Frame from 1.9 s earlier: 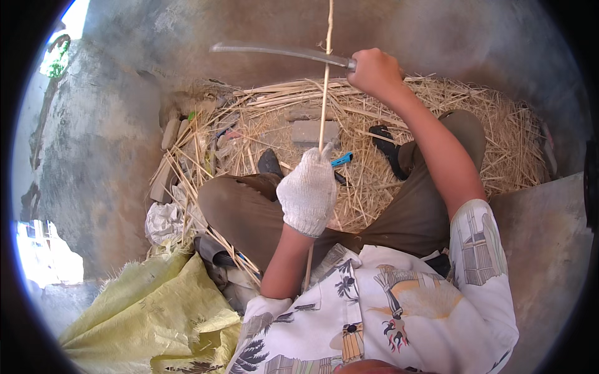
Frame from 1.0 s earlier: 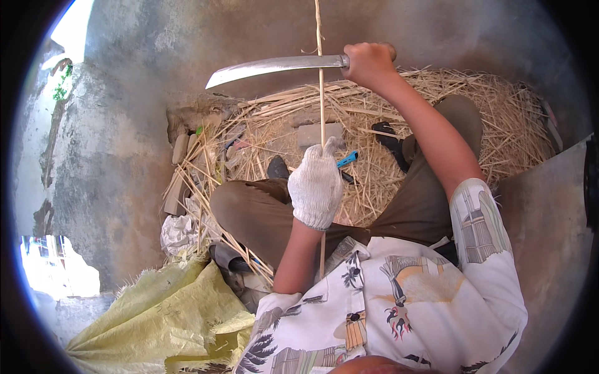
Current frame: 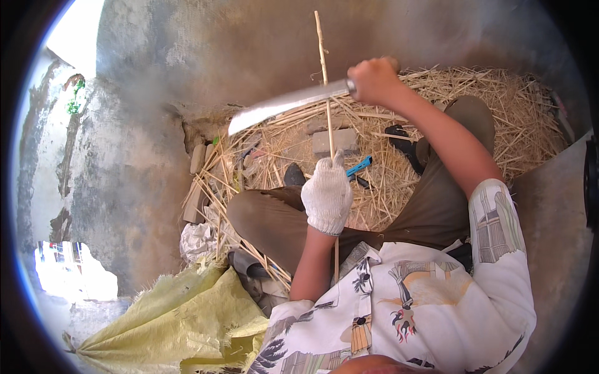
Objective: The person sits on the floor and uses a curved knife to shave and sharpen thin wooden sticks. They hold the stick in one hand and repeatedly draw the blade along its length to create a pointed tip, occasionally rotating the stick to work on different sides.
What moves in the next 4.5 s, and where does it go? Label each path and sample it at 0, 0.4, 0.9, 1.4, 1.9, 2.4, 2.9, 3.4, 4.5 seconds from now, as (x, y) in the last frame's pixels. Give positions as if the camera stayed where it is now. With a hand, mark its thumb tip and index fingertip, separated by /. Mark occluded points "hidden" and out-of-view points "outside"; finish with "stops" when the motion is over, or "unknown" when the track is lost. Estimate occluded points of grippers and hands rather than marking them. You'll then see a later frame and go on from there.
curved knife with wooden handle: (311, 94) (322, 69) (321, 87) (332, 46) (331, 85) (331, 106) (325, 42) (313, 50) (324, 70)
thin wooden stick: (331, 145) (338, 147) (337, 149) (338, 145) (342, 145) (343, 142) (353, 135) (342, 132) (335, 119)
left hand: (340, 167)/(338, 153) (344, 168)/(341, 156) (343, 173)/(343, 155) (344, 180)/(345, 155) (345, 183)/(348, 160) (350, 180)/(348, 168) (360, 169)/(356, 175) (351, 161)/(346, 155) (338, 118)/(350, 124)
right hand: (357, 92)/(361, 84) (363, 86)/(368, 79) (365, 91)/(367, 84) (375, 63)/(379, 57) (376, 67)/(378, 59) (366, 99)/(368, 91) (355, 76)/(360, 79) (344, 85)/(347, 88) (360, 61)/(359, 54)

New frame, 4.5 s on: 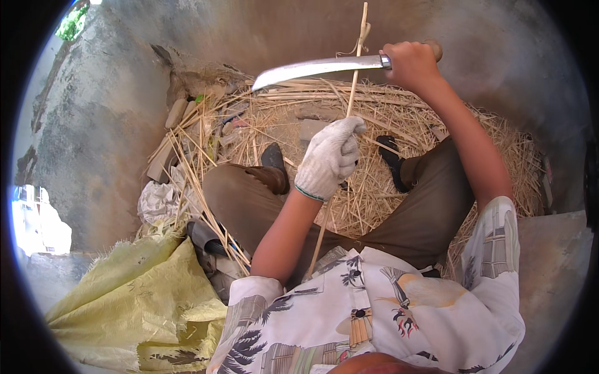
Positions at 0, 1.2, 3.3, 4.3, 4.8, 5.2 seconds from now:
curved knife with wooden handle: (346, 64) (315, 93) (341, 38) (351, 51) (332, 88) (339, 40)
thin wooden stick: (347, 120) (324, 139) (355, 140) (357, 148) (330, 133) (330, 137)
left hand: (351, 121)/(361, 130) (334, 143)/(337, 157) (356, 156)/(355, 148) (360, 156)/(361, 174) (339, 136)/(343, 159) (337, 142)/(341, 160)
right hand: (387, 68)/(387, 61) (360, 77)/(362, 69) (379, 58)/(384, 54) (391, 67)/(394, 66) (381, 89)/(383, 85) (377, 59)/(381, 56)

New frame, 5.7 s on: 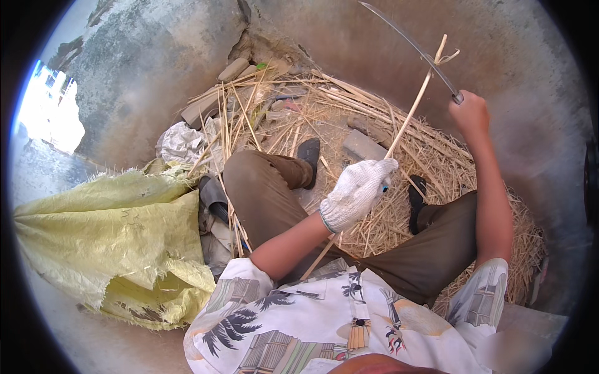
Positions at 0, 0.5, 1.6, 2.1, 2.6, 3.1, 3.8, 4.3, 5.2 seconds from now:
curved knife with wooden handle: (430, 61) (320, 98) (354, 90) (342, 99) (340, 105) (349, 115) (357, 110) (366, 85) (339, 117)
thin wooden stick: (387, 156) (317, 142) (326, 180) (325, 176) (326, 169) (325, 178) (333, 174) (342, 180) (339, 183)
left hand: (386, 184)/(393, 169) (322, 150)/(328, 166) (331, 193)/(328, 205) (335, 194)/(331, 198) (330, 190)/(330, 201) (329, 205)/(330, 195) (333, 207)/(338, 197) (337, 215)/(342, 208) (353, 134)/(364, 147)
right hand: (456, 101)/(457, 103) (366, 104)/(370, 100) (383, 111)/(390, 109) (380, 110)/(387, 105) (382, 110)/(387, 103) (391, 107)/(394, 102) (397, 107)/(400, 101) (400, 102)/(403, 98) (385, 130)/(393, 125)

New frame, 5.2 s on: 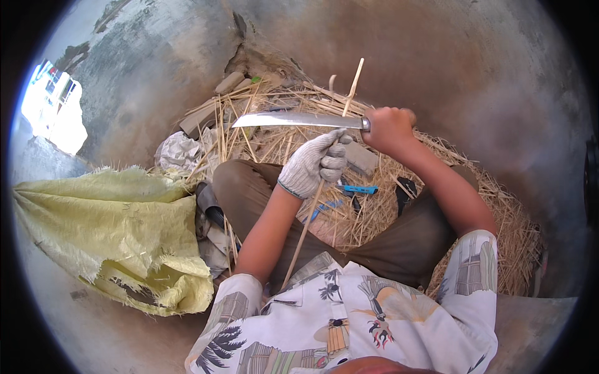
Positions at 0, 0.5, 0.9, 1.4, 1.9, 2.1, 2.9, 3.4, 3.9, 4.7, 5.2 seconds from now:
curved knife with wooden handle: (325, 121) (342, 110) (350, 102) (330, 133) (323, 136) (333, 114) (331, 115) (322, 131) (319, 133) (342, 103) (328, 121)
left hand: (336, 132)/(346, 144) (331, 142)/(336, 152) (333, 145)/(343, 158) (332, 143)/(334, 155) (327, 143)/(337, 153) (325, 142)/(334, 153) (339, 146)/(339, 162) (333, 145)/(333, 156) (334, 146)/(333, 160) (340, 147)/(338, 160) (339, 147)/(337, 162)
right hand: (367, 130)/(375, 125) (379, 123)/(384, 117) (385, 120)/(389, 114) (366, 139)/(372, 133) (360, 141)/(366, 135) (366, 131)/(372, 127) (369, 130)/(376, 127) (357, 138)/(362, 132) (355, 136)/(365, 130) (373, 118)/(378, 113) (369, 119)/(374, 113)

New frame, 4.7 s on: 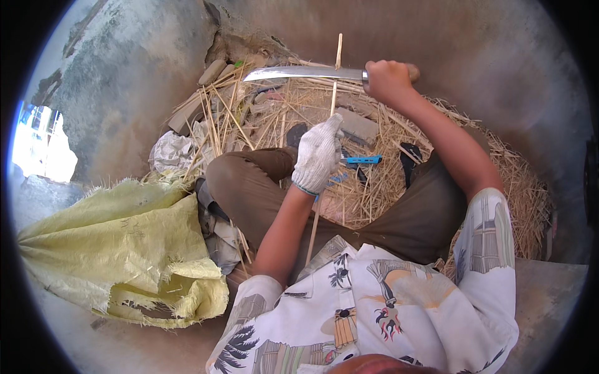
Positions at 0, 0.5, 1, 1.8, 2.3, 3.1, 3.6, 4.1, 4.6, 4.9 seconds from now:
curved knife with wooden handle: (330, 73) (319, 94) (334, 66) (374, 35) (451, 27) (452, 25) (416, 72) (410, 55) (376, 93) (351, 109)
thin wooden stick: (327, 150) (324, 145) (334, 137) (355, 134) (356, 153) (316, 102) (303, 1) (317, 28) (342, 85) (335, 71)
left hand: (336, 119)/(335, 134) (334, 119)/(335, 135) (347, 122)/(345, 140) (352, 146)/(349, 168) (345, 176)/(341, 195) (346, 172)/(327, 147) (119, 14)/(159, 16) outside/(293, 6) (315, 15)/(327, 36) (308, 18)/(321, 38)
right hand: (367, 84)/(371, 78) (362, 86)/(366, 79) (377, 73)/(381, 67) (406, 58)/(409, 56) (434, 27)/(437, 38) (427, 16)/(427, 24) (423, 20)/(425, 32) (398, 71)/(408, 78) (371, 113)/(378, 121) (350, 131)/(351, 137)

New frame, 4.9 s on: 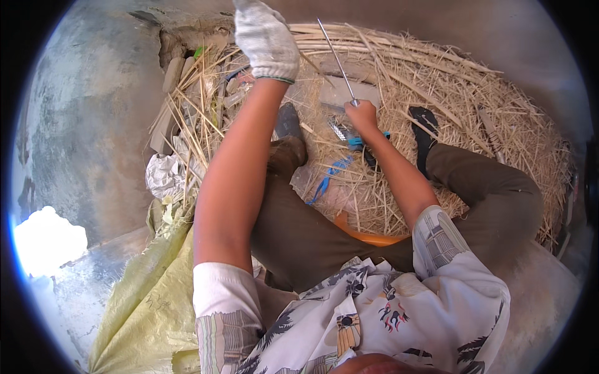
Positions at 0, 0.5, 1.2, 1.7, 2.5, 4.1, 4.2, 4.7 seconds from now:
curved knife with wooden handle: (343, 75) (327, 80) (330, 73) (320, 73) (328, 91) (345, 80) (355, 77) (347, 76)
thin wooden stick: (303, 55) (288, 32) (280, 37) (277, 38) (269, 41) (283, 42) (300, 37) (312, 37)
left hand: outside/(265, 12) outside/(260, 5) outside/(253, 17) (222, 2)/(250, 12) (209, 10)/(241, 18) outside/(267, 12) outside/(274, 10) outside/(283, 1)
right hand: (347, 104)/(350, 110) (331, 109)/(334, 114) (333, 103)/(337, 110) (327, 102)/(332, 108) (332, 116)/(339, 124) (348, 104)/(351, 114) (351, 102)/(354, 111) (346, 100)/(350, 109)

